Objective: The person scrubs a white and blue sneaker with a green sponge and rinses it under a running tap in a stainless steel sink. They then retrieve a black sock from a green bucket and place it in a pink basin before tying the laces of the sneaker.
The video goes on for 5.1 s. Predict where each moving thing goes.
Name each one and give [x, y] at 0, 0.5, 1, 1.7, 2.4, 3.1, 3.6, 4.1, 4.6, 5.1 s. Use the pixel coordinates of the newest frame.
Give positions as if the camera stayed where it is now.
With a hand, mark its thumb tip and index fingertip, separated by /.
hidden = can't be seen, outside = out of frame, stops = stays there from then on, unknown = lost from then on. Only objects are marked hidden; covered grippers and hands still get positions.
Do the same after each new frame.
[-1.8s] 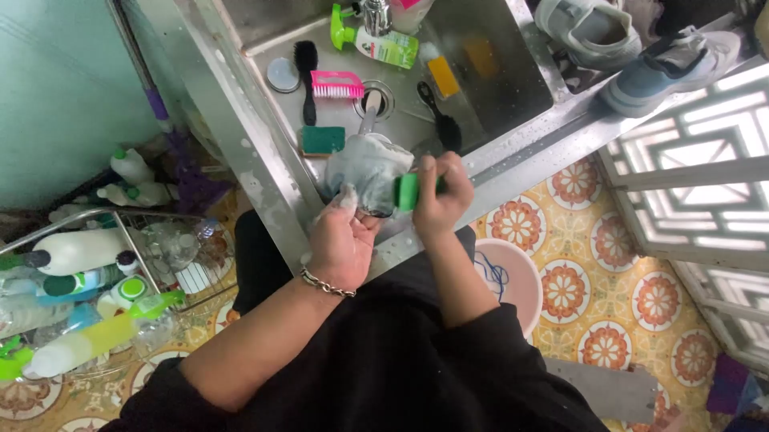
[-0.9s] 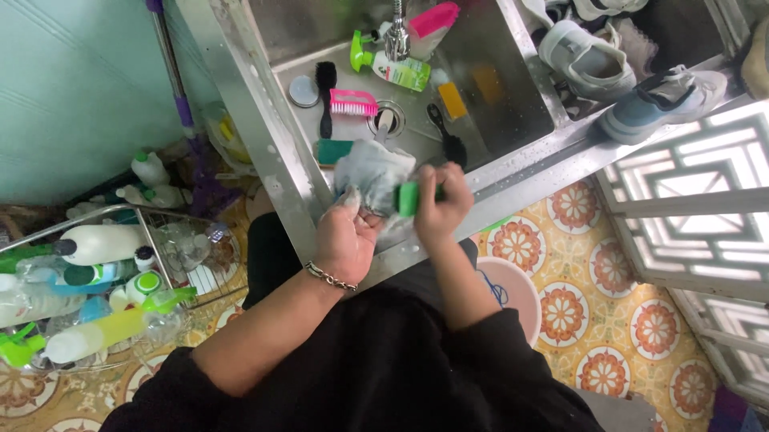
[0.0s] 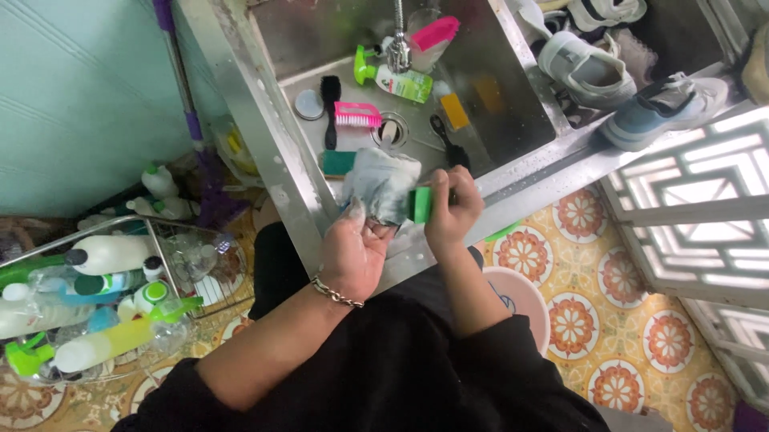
white and blue sneaker: [380, 185] [380, 184] [384, 187] [357, 134] [359, 124] [399, 223] [392, 242] [378, 245] [388, 237] [385, 238]
green scrub brush: [421, 204] [395, 230] [374, 246] [436, 136] [450, 158] [464, 181] [444, 176] [404, 209] [420, 185] [410, 201]
left hand: [360, 196]/[378, 187] [361, 202]/[375, 196] [355, 204]/[370, 202] [341, 148]/[345, 144] [350, 165]/[346, 152] [415, 210]/[421, 184] [421, 230]/[428, 196] [415, 212]/[421, 193] [422, 216]/[426, 194] [405, 217]/[412, 193]
right hand: [441, 173]/[431, 195] [412, 194]/[407, 212] [395, 203]/[398, 222] [449, 100]/[438, 120] [397, 131]/[401, 117] [485, 163]/[470, 169] [453, 148]/[462, 167] [406, 179]/[417, 195] [431, 155]/[435, 169] [414, 169]/[418, 183]

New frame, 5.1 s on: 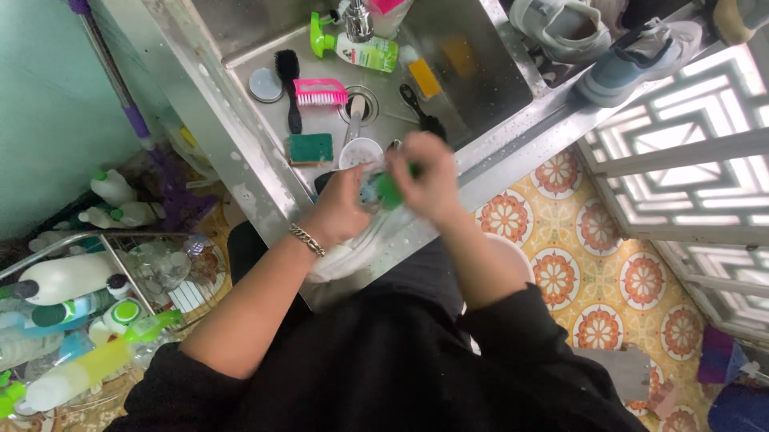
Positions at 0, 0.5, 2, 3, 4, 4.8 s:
white and blue sneaker: [367, 230] [369, 235] [363, 209] [379, 202] [396, 211] [382, 206]
green scrub brush: [389, 190] [390, 181] [385, 191] [453, 186] [448, 182] [434, 200]
left hand: [385, 206]/[390, 179] [395, 205]/[402, 189] [346, 181]/[353, 185] [387, 232]/[407, 220] [394, 226]/[415, 212] [397, 217]/[413, 202]
right hand: [390, 154]/[396, 168] [382, 148]/[398, 158] [383, 203]/[381, 182] [479, 172]/[454, 177] [461, 152]/[465, 173] [448, 166]/[449, 189]

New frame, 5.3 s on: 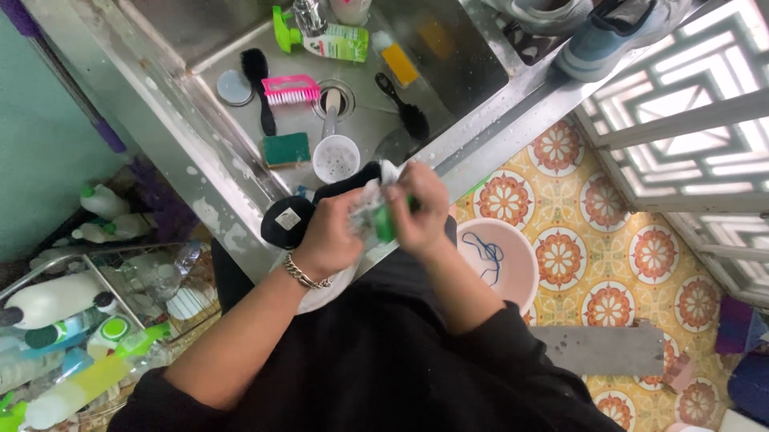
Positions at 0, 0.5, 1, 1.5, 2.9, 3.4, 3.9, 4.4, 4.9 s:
white and blue sneaker: [342, 206] [341, 208] [371, 220] [369, 180] [330, 181] [325, 183] [324, 182] [330, 184] [331, 183]
green scrub brush: [384, 222] [382, 212] [421, 154] [463, 167] [395, 213] [382, 229] [401, 207] [415, 198] [422, 190]
left hand: [368, 222]/[383, 204] [362, 223]/[379, 193] [373, 231]/[388, 210] [382, 217]/[357, 189] [372, 213]/[371, 180] [387, 213]/[377, 185] [384, 215]/[377, 186] [382, 215]/[376, 192] [385, 218]/[375, 193]
right hand: [383, 183]/[397, 204] [387, 175]/[394, 195] [422, 126]/[435, 145] [503, 139]/[463, 145] [400, 179]/[400, 198] [386, 193]/[390, 209] [419, 174]/[408, 193] [431, 164]/[421, 184] [438, 159]/[426, 176]

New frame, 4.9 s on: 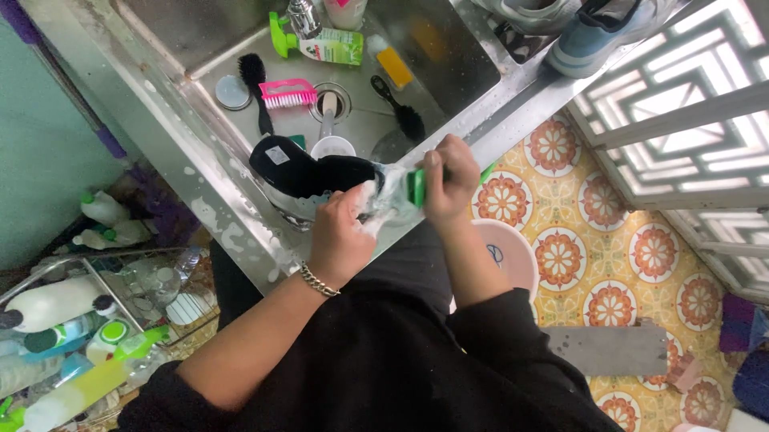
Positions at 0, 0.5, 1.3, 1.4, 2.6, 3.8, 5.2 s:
white and blue sneaker: [327, 182] [327, 183] [353, 162] [361, 136] [332, 67] [352, 43] [349, 70]
green scrub brush: [416, 186] [415, 196] [427, 132] [404, 125] [371, 61] [399, 54] [394, 64]
left hand: [381, 216]/[371, 192] [373, 216]/[371, 194] [357, 207]/[350, 181] [345, 197]/[346, 174] outside [319, 89]/[317, 56] [326, 39]/[327, 44]
right hand: [430, 156]/[419, 173] [429, 162]/[421, 182] [449, 92]/[420, 129] [412, 92]/[359, 133] [340, 78]/[350, 71] [365, 41]/[380, 52] [363, 40]/[382, 70]

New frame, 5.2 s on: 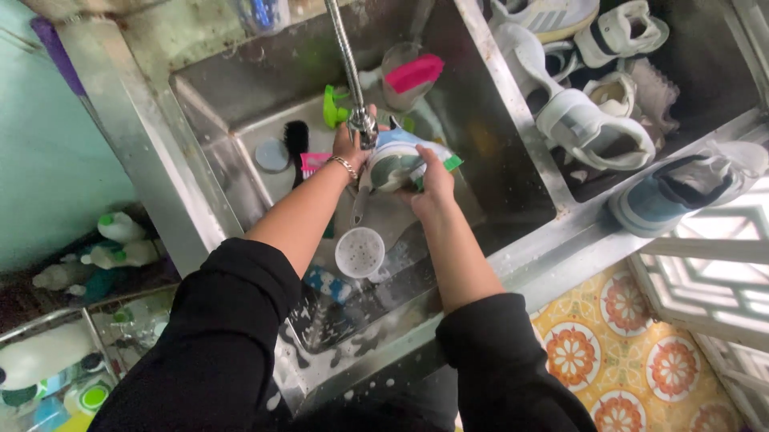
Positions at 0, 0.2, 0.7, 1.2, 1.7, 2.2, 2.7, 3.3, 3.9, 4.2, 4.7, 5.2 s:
white and blue sneaker: [396, 160] [400, 156] [402, 157] [414, 174] [369, 232] [320, 300] [342, 320] [389, 338] [373, 343] [363, 334] [363, 325] [359, 318]
green scrub brush: [446, 166] [443, 162] [445, 161] [465, 188] [426, 225] [414, 231] [404, 237] [490, 321] [443, 323] [433, 324] [459, 305] [451, 311]
left hand: [380, 125]/[380, 127] [377, 100]/[374, 103] [317, 25]/outside [326, 118]/[336, 103] [392, 281]/[358, 236] [349, 365]/[327, 296] [383, 379]/[364, 331] [463, 364]/[454, 347] [450, 345]/[461, 334] [437, 337]/[441, 332] [422, 327]/[428, 311] [416, 324]/[425, 314]
right hand: [419, 142]/[430, 164] [414, 141]/[427, 163] [403, 160]/[420, 158] [439, 162]/[442, 182] [405, 219]/[398, 233] [367, 218]/[375, 216] [395, 269]/[403, 223] [521, 302]/[510, 307] [472, 295]/[468, 309] [460, 294]/[458, 310] [473, 285]/[469, 303] [465, 286]/[465, 307]

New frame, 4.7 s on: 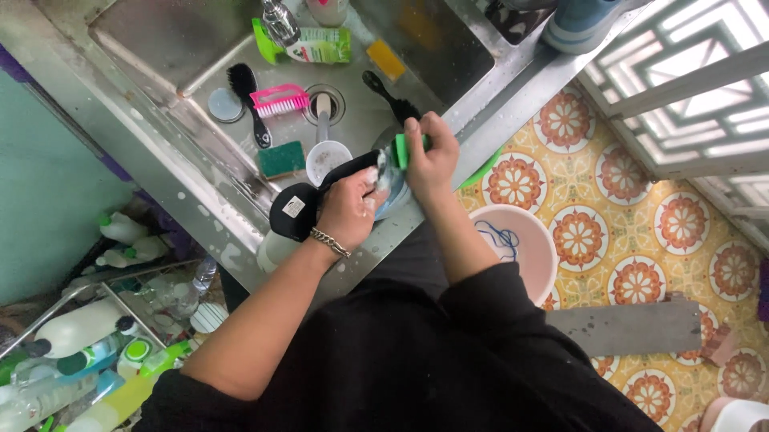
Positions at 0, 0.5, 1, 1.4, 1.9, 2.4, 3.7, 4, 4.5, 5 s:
white and blue sneaker: [330, 204] [324, 199] [320, 202] [323, 200] [319, 200] [312, 204] [320, 200] [321, 202] [315, 198] [314, 210]
green scrub brush: [402, 150] [396, 157] [371, 181] [394, 147] [378, 164] [365, 183] [391, 143] [386, 148] [372, 166] [367, 179]
left hand: [383, 191]/[387, 179] [377, 189]/[385, 181] [371, 190]/[378, 180] [373, 187]/[377, 183] [370, 184]/[372, 180] [373, 187]/[374, 187] [379, 186]/[379, 189] [373, 189]/[374, 188] stops
right hand: [407, 124]/[412, 147] [400, 126]/[409, 151] [379, 136]/[392, 160] [399, 119]/[404, 139] [373, 129]/[388, 150] [374, 129]/[390, 151] [390, 118]/[403, 139] [389, 116]/[399, 140] [370, 131]/[388, 153] [377, 135]/[392, 155]

